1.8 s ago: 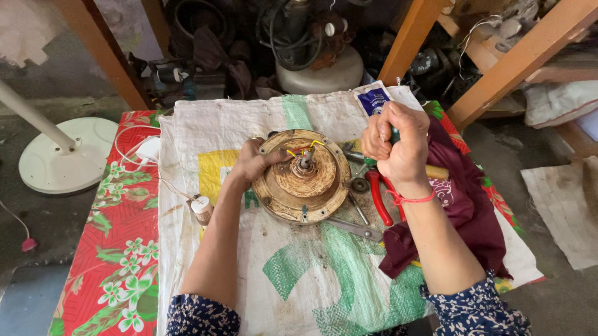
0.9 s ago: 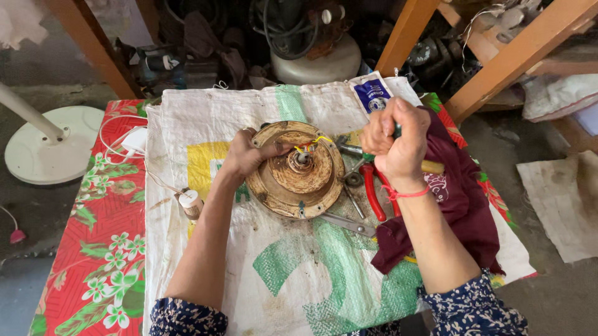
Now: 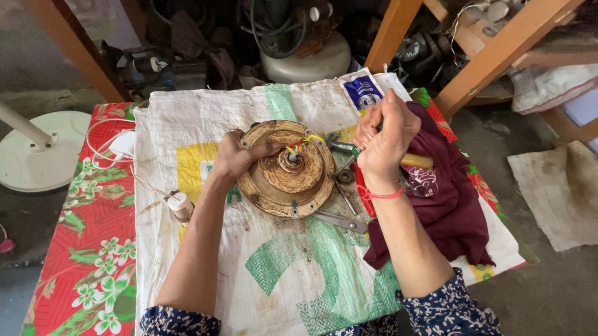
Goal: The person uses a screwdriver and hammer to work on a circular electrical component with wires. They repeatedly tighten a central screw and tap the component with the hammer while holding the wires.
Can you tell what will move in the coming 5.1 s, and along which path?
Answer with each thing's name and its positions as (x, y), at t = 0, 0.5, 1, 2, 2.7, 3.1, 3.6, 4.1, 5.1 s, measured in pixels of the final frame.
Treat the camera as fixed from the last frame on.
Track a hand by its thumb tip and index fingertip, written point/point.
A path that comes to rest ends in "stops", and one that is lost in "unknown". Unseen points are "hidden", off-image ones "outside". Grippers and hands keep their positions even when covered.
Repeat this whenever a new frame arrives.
green-handled screwdriver: (359, 152) (391, 146) (395, 144) (356, 161) (348, 163) (347, 159) (338, 160) stops
left hand: (273, 149)/(261, 140) (273, 142)/(265, 128) (299, 110)/(282, 83) (270, 148)/(259, 142) (271, 147)/(254, 142) (274, 148)/(256, 144) (266, 146)/(262, 140) stops
right hand: (394, 93)/(379, 123) (453, 102)/(431, 118) (455, 100)/(431, 117) (412, 100)/(393, 137) (400, 106)/(384, 141) (391, 88)/(377, 130) (368, 108)/(369, 139) (364, 110)/(365, 142) (366, 108)/(361, 143)

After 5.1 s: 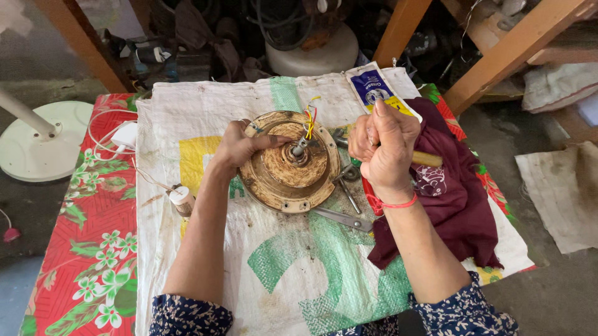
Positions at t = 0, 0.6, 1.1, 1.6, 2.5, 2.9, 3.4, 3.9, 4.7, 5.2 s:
green-handled screwdriver: (357, 161) (354, 162) (340, 167) (321, 197) (281, 261) stops
wooden-handled hammer: (420, 158) (420, 158) (420, 158) (420, 158) (395, 132) (339, 174) (347, 171) (343, 161) (356, 148) (310, 175)
left hand: (278, 139)/(272, 133) (279, 140)/(271, 134) (279, 143)/(273, 137) (272, 141)/(266, 146) (263, 142)/(252, 138) (266, 144)/(257, 140) (271, 144)/(252, 139) (271, 145)/(255, 138) stops
right hand: (386, 104)/(378, 140) (382, 102)/(376, 140) (375, 102)/(368, 140) (328, 193)/(351, 200) (388, 119)/(399, 128) (334, 159)/(342, 164) (342, 158)/(352, 159) (319, 142)/(333, 152) (351, 129)/(362, 143) (305, 164)/(317, 162)

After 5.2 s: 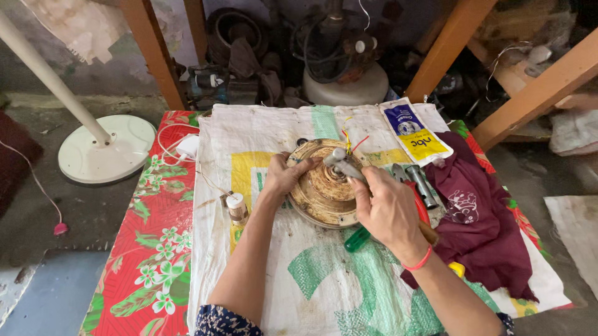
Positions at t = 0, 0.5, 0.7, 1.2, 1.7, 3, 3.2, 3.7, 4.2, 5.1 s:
green-handled screwdriver: (361, 236) (361, 236) (361, 236) (361, 236) (361, 236) (361, 236) (361, 236) (361, 236) (361, 236) (462, 157)
wooden-handled hammer: (372, 187) (395, 200) (407, 193) (418, 190) (413, 219) (392, 189) (386, 190) (452, 164) (461, 174) (461, 174)
left hand: (314, 162)/(302, 160) (314, 162)/(306, 161) (313, 162)/(302, 158) (316, 161)/(308, 160) (316, 161)/(305, 158) (310, 156)/(292, 159) (314, 155)/(290, 157) (317, 157)/(298, 156) (315, 152)/(299, 153) (319, 159)/(309, 158)
right hand: (355, 181)/(364, 180) (378, 196)/(386, 191) (391, 186)/(399, 185) (402, 183)/(409, 183) (394, 212)/(399, 211) (364, 187)/(372, 190) (354, 186)/(361, 183) (418, 153)/(429, 152) (383, 203)/(385, 189) (444, 117)/(440, 113)

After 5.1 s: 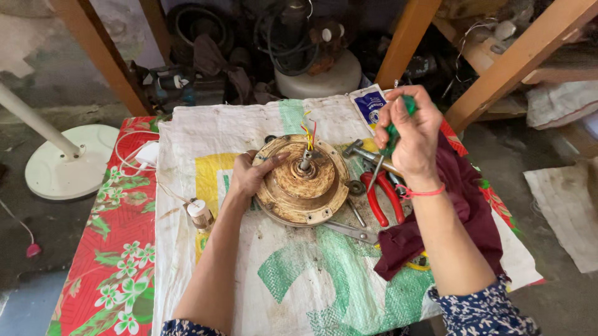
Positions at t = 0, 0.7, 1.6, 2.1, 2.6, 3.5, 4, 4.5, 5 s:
green-handled screwdriver: (388, 149) (352, 150) (359, 153) (352, 157) (363, 157) (356, 152) (377, 152) (406, 151) (409, 152)
left hand: (280, 157)/(273, 156) (279, 157)/(274, 154) (278, 157)/(271, 156) (286, 163)/(279, 160) (281, 164)/(276, 157) (282, 159)/(274, 153) (285, 153)/(270, 153) (308, 189)/(242, 155) (296, 172)/(262, 154)
right hand: (396, 101)/(392, 97) (393, 112)/(375, 106) (383, 103)/(380, 119) (379, 104)/(379, 130) (371, 107)/(374, 132) (385, 101)/(382, 129) (390, 117)/(378, 141) (463, 101)/(432, 116) (465, 103)/(432, 118)

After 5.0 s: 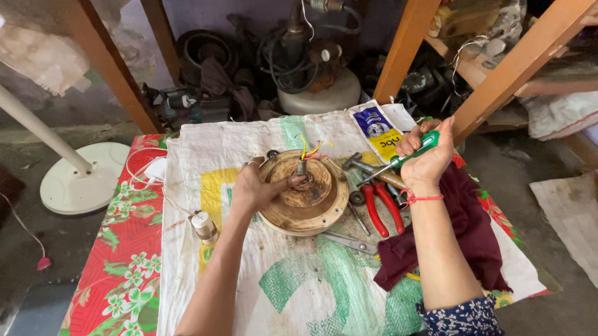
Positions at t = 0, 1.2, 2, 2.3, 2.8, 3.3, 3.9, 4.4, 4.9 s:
green-handled screwdriver: (395, 162) (379, 178) (358, 182) (360, 183) (358, 183) (358, 183) (360, 185) (396, 157) (398, 163)
left hand: (298, 183)/(266, 166) (294, 183)/(268, 160) (287, 181)/(280, 167) (286, 180)/(274, 166) (286, 181)/(277, 165) (288, 180)/(279, 165) (286, 181)/(277, 167) (289, 170)/(249, 158) (285, 189)/(246, 153)
right hand: (456, 118)/(426, 131) (434, 126)/(409, 160) (383, 145)/(387, 172) (388, 138)/(389, 166) (385, 138)/(382, 167) (388, 133)/(381, 164) (390, 133)/(383, 163) (457, 116)/(433, 129) (450, 123)/(431, 133)

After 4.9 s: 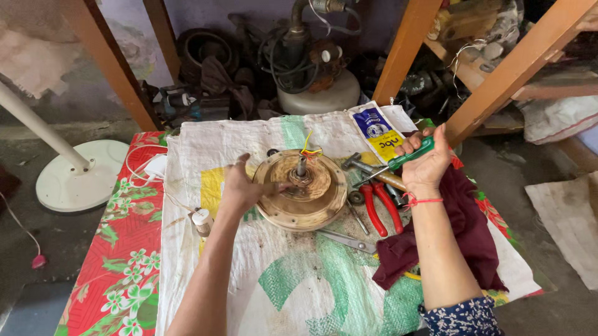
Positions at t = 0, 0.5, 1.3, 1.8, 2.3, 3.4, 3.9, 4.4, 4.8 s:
green-handled screwdriver: (394, 164) (396, 163) (366, 175) (367, 174) (361, 177) (359, 193) (364, 191) (368, 188) (368, 163)
left hand: (284, 190)/(246, 154) (297, 193)/(258, 176) (286, 182)/(267, 163) (286, 181)/(269, 164) (290, 183)/(273, 167) (286, 184)/(284, 169) (287, 184)/(282, 170) (286, 182)/(283, 168) (280, 170)/(279, 169)
right hand: (445, 126)/(426, 136) (450, 126)/(430, 134) (405, 141)/(394, 138) (407, 140)/(395, 143) (401, 138)/(380, 148) (387, 151)/(390, 174) (399, 142)/(395, 172) (408, 134)/(400, 162) (392, 107)/(383, 124)

